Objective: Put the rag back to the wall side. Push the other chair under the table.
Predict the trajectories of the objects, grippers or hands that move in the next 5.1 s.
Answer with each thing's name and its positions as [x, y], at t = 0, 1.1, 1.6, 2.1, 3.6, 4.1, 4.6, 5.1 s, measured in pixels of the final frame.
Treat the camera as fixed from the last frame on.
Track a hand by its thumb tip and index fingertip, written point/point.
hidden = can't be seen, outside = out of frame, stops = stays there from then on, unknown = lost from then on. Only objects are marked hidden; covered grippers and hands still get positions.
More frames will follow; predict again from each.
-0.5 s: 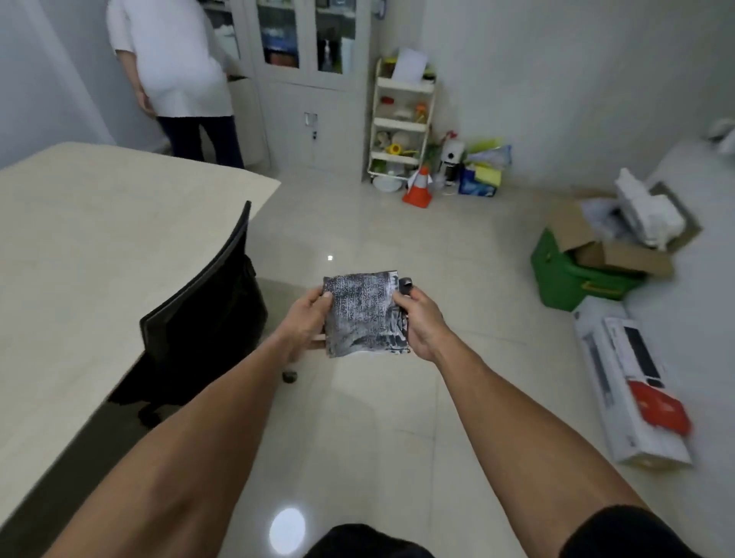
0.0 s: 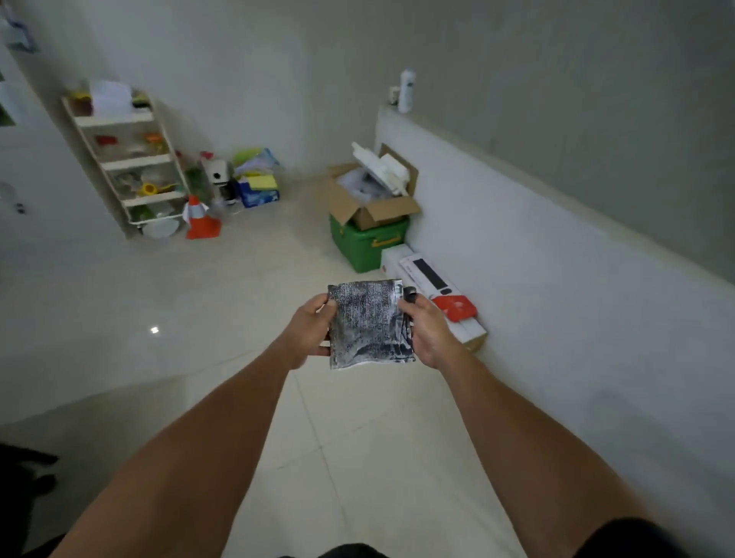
grey-black rag: [370, 323] [651, 282] [717, 264] outside [705, 253] hidden hidden hidden
left hand: [333, 301]/[342, 303] [623, 266]/[619, 265] [684, 253]/[680, 256] [699, 253]/[701, 259] [472, 212]/[478, 215] [332, 261]/[336, 265] [156, 427]/[156, 429] outside
right hand: [393, 301]/[396, 294] [685, 308]/[679, 304] outside outside [514, 210]/[512, 212] [372, 235]/[372, 241] [211, 347]/[214, 354] [101, 491]/[106, 503]

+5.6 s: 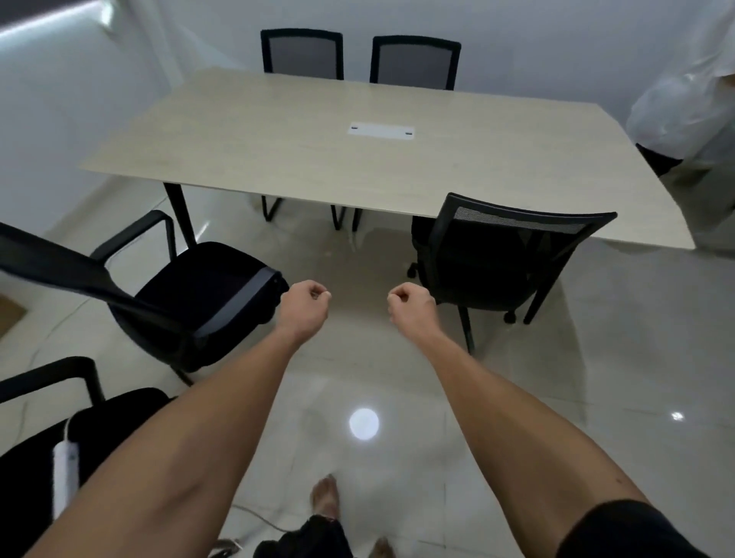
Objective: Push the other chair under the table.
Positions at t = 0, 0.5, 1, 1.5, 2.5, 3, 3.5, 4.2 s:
black mesh chair with sled base: [175, 301] [175, 301] [175, 301] [158, 225] [189, 208] [220, 167] [145, 127] [70, 129]
left hand: [328, 294]/[329, 298] [279, 244]/[283, 247] [208, 239]/[212, 239] [81, 234]/[55, 233] [137, 237]/[109, 237] [199, 194]/[181, 200] [144, 183]/[123, 184] [149, 185]/[112, 180]
right hand: [395, 301]/[388, 305] [333, 244]/[328, 249] [275, 240]/[271, 243] [241, 288]/[239, 278] [287, 259]/[273, 254] [292, 242]/[293, 239] [247, 185]/[247, 197] [237, 187]/[228, 201]

